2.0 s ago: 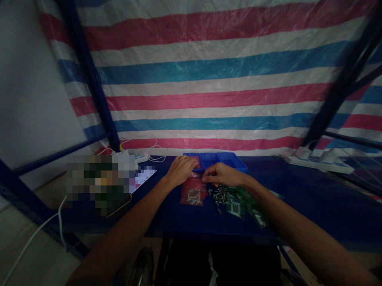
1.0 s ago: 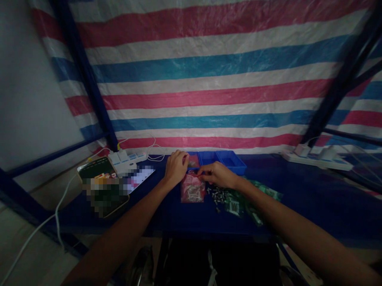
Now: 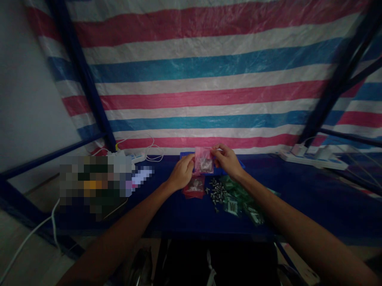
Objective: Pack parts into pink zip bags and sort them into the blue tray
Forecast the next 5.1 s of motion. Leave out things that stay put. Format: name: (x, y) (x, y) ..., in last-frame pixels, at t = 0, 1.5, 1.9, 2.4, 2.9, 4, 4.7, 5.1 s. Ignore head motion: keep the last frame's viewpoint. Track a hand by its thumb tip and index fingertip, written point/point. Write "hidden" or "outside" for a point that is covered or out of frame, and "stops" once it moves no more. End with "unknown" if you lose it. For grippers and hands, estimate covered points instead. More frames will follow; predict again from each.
left hand: (194, 161)/(199, 159) (192, 157)/(192, 157) (191, 156)/(192, 154) (194, 156)/(198, 155) (195, 159)/(197, 151) (190, 155)/(190, 151) (190, 158)/(201, 152) (196, 160)/(197, 155)
right hand: (210, 149)/(213, 152) (202, 159)/(206, 160) (202, 158)/(206, 159) (204, 156)/(206, 154) (204, 157)/(206, 158) (202, 160)/(206, 162) (206, 159)/(206, 146) (210, 153)/(206, 155)

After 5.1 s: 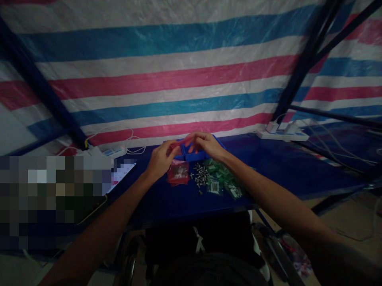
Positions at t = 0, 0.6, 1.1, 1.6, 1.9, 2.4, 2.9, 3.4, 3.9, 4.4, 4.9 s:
left hand: (177, 147)/(178, 142) (175, 144)/(172, 146) (168, 144)/(176, 139) (178, 150)/(180, 142) (175, 144)/(177, 148) (176, 145)/(174, 138) (175, 148)/(178, 139) (175, 143)/(172, 153) (169, 145)/(175, 135) (175, 142)/(172, 150) (176, 143)/(172, 153)
right hand: (190, 138)/(187, 140) (184, 141)/(190, 145) (186, 141)/(191, 135) (189, 136)/(191, 139) (187, 140)/(188, 140) (185, 141)/(190, 144) (187, 141)/(189, 134) (185, 140)/(191, 144) (188, 141)/(192, 132) (187, 134)/(190, 144) (183, 142)/(189, 145)

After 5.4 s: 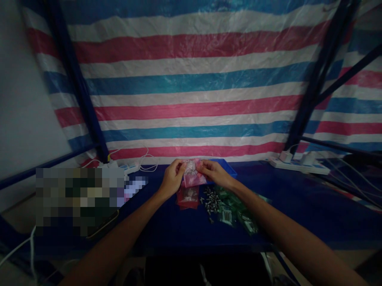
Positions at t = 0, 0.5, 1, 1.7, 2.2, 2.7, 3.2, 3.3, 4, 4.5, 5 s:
pink zip bag of screws: (193, 173) (194, 171) (195, 171) (191, 163) (194, 164) (199, 162) (195, 165) (196, 166) (183, 165) (183, 168) (186, 170)
left hand: (186, 163)/(188, 165) (184, 166)/(188, 162) (186, 170)/(190, 161) (191, 168)/(187, 169) (192, 169)/(189, 171) (177, 162)/(180, 152) (188, 173)/(190, 158) (191, 175)/(193, 162) (179, 159)/(175, 155) (176, 165)/(179, 159) (184, 172)/(188, 167)
right hand: (196, 166)/(202, 171) (197, 165)/(197, 168) (197, 164)/(199, 164) (197, 164)/(200, 168) (197, 164)/(201, 167) (201, 160)/(206, 164) (199, 163)/(202, 163) (198, 164)/(200, 159) (197, 163)/(195, 168) (197, 164)/(195, 169) (196, 167)/(196, 174)

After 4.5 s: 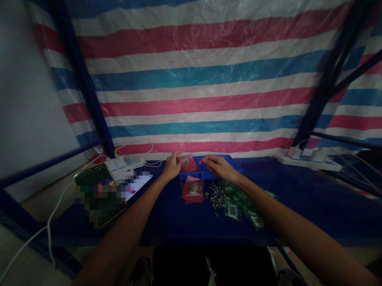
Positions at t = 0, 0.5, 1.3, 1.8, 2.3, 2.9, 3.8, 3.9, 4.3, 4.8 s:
pink zip bag of screws: (193, 190) (193, 190) (193, 190) (194, 190) (199, 176) (203, 170) (200, 167) stops
left hand: (181, 160)/(183, 155) (189, 167)/(192, 162) (194, 168)/(195, 173) (193, 166)/(194, 169) (188, 159)/(194, 159) (199, 168)/(195, 160) (197, 164)/(194, 168) stops
right hand: (202, 159)/(200, 164) (201, 163)/(201, 170) (200, 187)/(202, 182) (203, 181)/(202, 181) (202, 165)/(204, 167) (204, 158)/(206, 160) (202, 165)/(204, 160) stops

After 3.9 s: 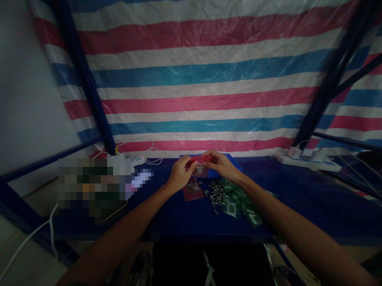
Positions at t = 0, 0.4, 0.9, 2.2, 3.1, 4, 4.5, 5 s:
left hand: (197, 162)/(194, 166) (197, 162)/(193, 166) (197, 163)/(193, 167) (190, 158)/(193, 150) (196, 166)/(197, 160) (195, 160)/(192, 165) (194, 162)/(197, 161) (191, 160)/(198, 156)
right hand: (202, 164)/(203, 159) (202, 164)/(203, 159) (201, 163)/(203, 159) (203, 159)/(205, 155) (203, 159)/(205, 156) (202, 158)/(210, 166) (205, 156)/(213, 164) (208, 152)/(204, 156)

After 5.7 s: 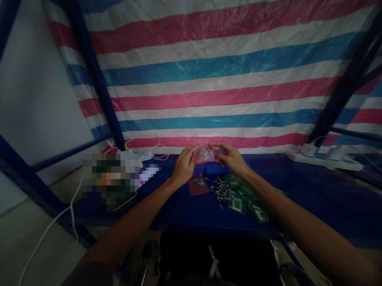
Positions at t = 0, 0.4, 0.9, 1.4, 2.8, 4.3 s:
left hand: (194, 156)/(201, 148) (194, 156)/(201, 148) (198, 153)/(197, 157) (199, 156)/(202, 156) (196, 157)/(204, 149) (199, 154)/(198, 160)
right hand: (214, 154)/(210, 147) (214, 153)/(211, 147) (212, 150)/(214, 154) (212, 151)/(216, 153) (211, 153)/(210, 149) (210, 153)/(211, 155)

